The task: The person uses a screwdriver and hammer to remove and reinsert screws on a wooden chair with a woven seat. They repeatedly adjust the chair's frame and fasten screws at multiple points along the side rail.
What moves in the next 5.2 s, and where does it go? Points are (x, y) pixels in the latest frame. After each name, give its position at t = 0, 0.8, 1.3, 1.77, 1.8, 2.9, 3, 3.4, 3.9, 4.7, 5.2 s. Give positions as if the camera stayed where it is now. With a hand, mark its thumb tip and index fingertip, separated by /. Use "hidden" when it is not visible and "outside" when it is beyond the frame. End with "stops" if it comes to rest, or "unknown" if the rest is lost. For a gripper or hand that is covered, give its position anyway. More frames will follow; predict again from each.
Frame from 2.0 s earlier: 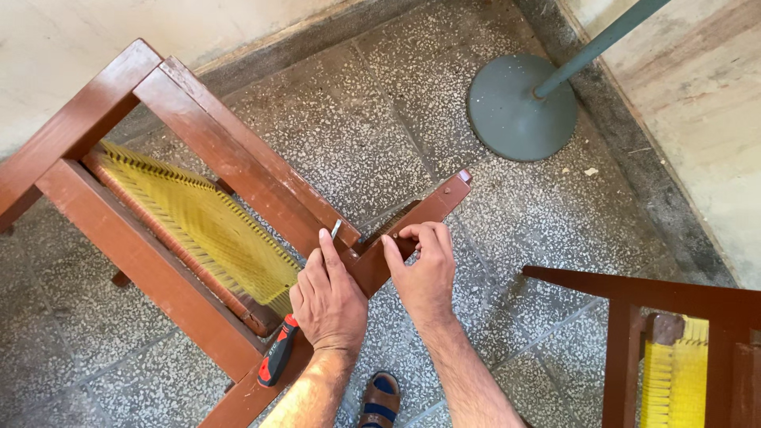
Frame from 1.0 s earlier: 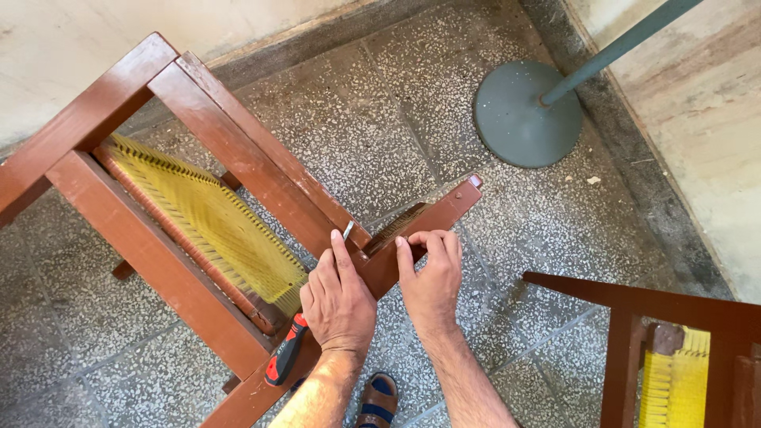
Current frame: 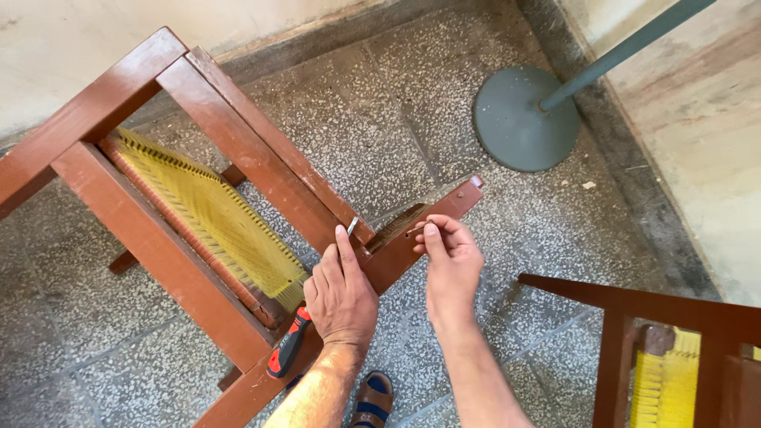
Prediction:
red and black screwdriver: (304, 315) outside outside outside outside outside outside outside outside (538, 360) (545, 351)
small metal screw: (416, 229) (166, 380) outside outside outside hidden hidden hidden hidden hidden hidden
left hand: (351, 267)/(336, 228) (119, 405)/(149, 385) outside outside outside outside outside outside (375, 339)/(407, 335) (500, 285)/(497, 277) (503, 280)/(500, 271)
right hand: (429, 225)/(429, 218) (202, 382)/(197, 358) outside outside outside outside outside outside outside (564, 366)/(541, 356) (566, 359)/(544, 349)

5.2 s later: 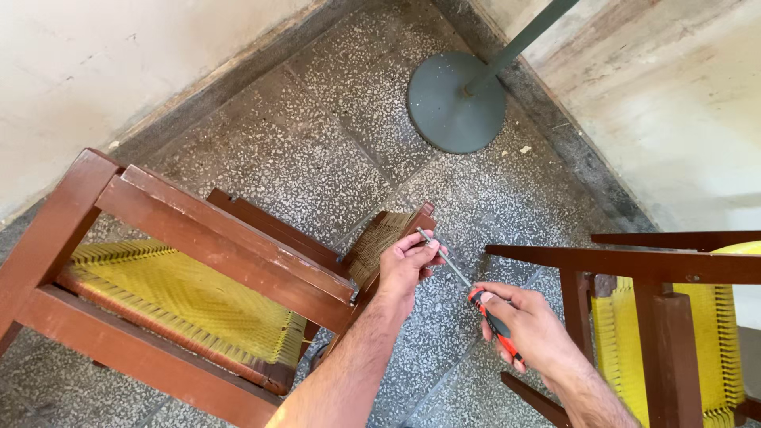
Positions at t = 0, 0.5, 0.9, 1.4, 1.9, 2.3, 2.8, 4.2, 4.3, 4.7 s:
red and black screwdriver: (474, 294) (470, 272) (468, 242) (464, 236) (470, 235) (468, 234) (467, 240) (461, 231) (467, 241) (509, 258)
left hand: (433, 243)/(432, 235) (428, 237)/(428, 232) (428, 227)/(427, 223) (411, 247)/(382, 226) (413, 257)/(390, 231) (412, 257)/(389, 231) (412, 257)/(390, 229) stops
right hand: (485, 298)/(472, 293) (477, 271)/(462, 276) (463, 241)/(451, 250) (460, 232)/(453, 246) (466, 232)/(462, 238) (460, 231)/(462, 245) (461, 235)/(456, 240) (457, 228)/(454, 232) (465, 234)/(457, 239) (486, 259)/(489, 254)

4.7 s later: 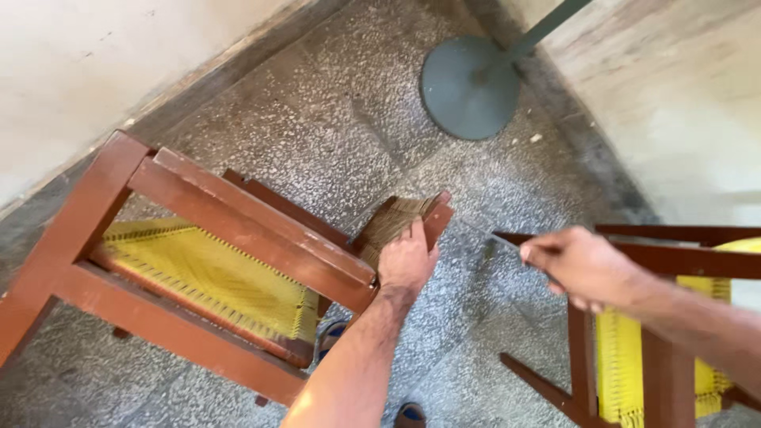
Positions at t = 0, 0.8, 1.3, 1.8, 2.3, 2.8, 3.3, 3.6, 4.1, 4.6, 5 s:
red and black screwdriver: (541, 259) (501, 255) (500, 226) (501, 221) (502, 245) (392, 312) outside outside outside outside outside
left hand: (432, 249)/(409, 219) (434, 250)/(412, 220) (433, 247)/(413, 221) (435, 251)/(414, 221) (437, 247)/(414, 220) (396, 328)/(398, 295) outside outside outside outside outside
right hand: (520, 259)/(519, 254) (494, 261)/(493, 249) (495, 227)/(484, 231) (499, 227)/(494, 225) (494, 252)/(502, 251) (407, 323)/(409, 290) outside outside outside outside outside

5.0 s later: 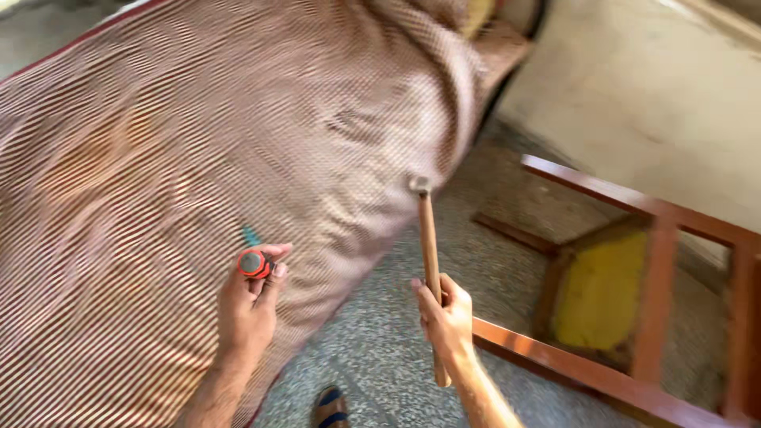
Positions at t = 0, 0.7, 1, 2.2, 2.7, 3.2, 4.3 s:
red and black screwdriver: (258, 266) outside outside outside outside outside outside
wooden-handled hammer: (429, 256) outside outside outside outside outside outside
left hand: (281, 267)/(279, 254) outside outside outside outside outside outside
right hand: (417, 284)/(422, 296) outside outside outside outside outside outside

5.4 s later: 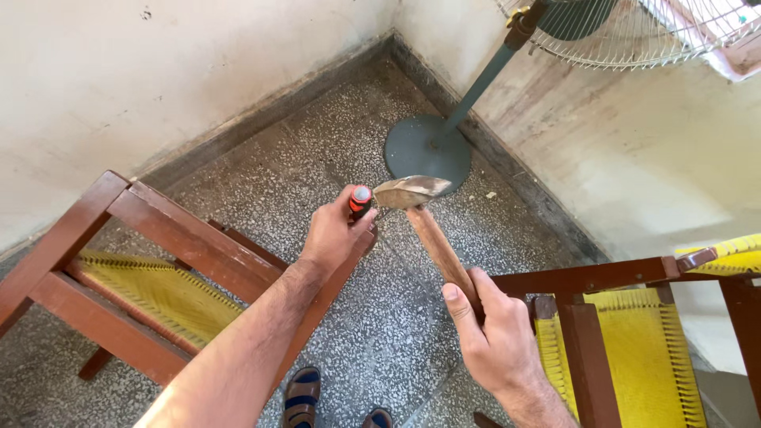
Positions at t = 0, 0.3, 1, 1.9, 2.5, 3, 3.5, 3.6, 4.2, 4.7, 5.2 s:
red and black screwdriver: (359, 209) (366, 210) (365, 216) (368, 213) (268, 246) outside outside outside outside outside outside
wooden-handled hammer: (440, 252) (433, 252) (430, 234) (437, 239) (466, 297) outside outside outside outside outside outside
left hand: (375, 214)/(367, 200) (380, 217)/(371, 203) (382, 215)/(371, 202) (383, 216)/(370, 203) (303, 221)/(296, 221) outside outside outside outside outside outside
right hand: (451, 288)/(458, 278) (447, 285)/(457, 298) (447, 262)/(455, 280) (443, 269)/(451, 277) (471, 296)/(465, 319) (264, 412)/(278, 376) outside outside outside outside outside

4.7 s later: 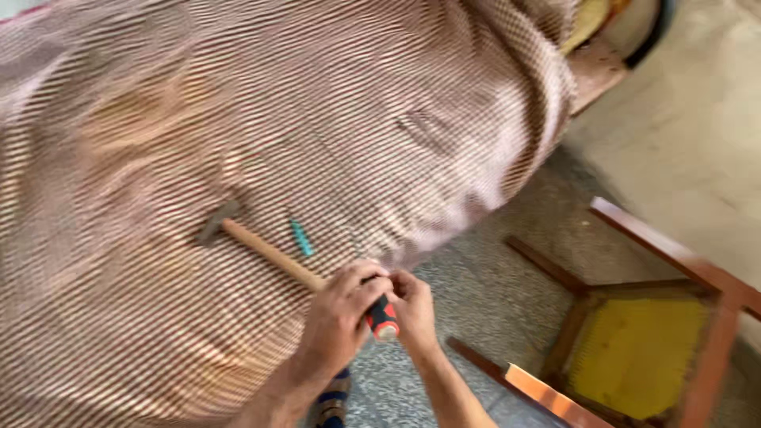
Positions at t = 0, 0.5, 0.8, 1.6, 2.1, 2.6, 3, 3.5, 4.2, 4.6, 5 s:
red and black screwdriver: (376, 304) (292, 186) (301, 178) (443, 320) hidden hidden hidden hidden hidden hidden hidden
small teal screwdriver: (300, 234) (300, 234) (345, 168) outside outside outside outside outside outside outside hidden
left hand: (381, 303)/(386, 280) (304, 216)/(309, 201) (314, 219)/(323, 191) (639, 392)/(635, 389) outside outside outside outside outside outside outside
right hand: (378, 285)/(376, 279) (329, 206)/(339, 201) (356, 202)/(358, 201) outside/(604, 402) outside outside outside outside outside outside outside

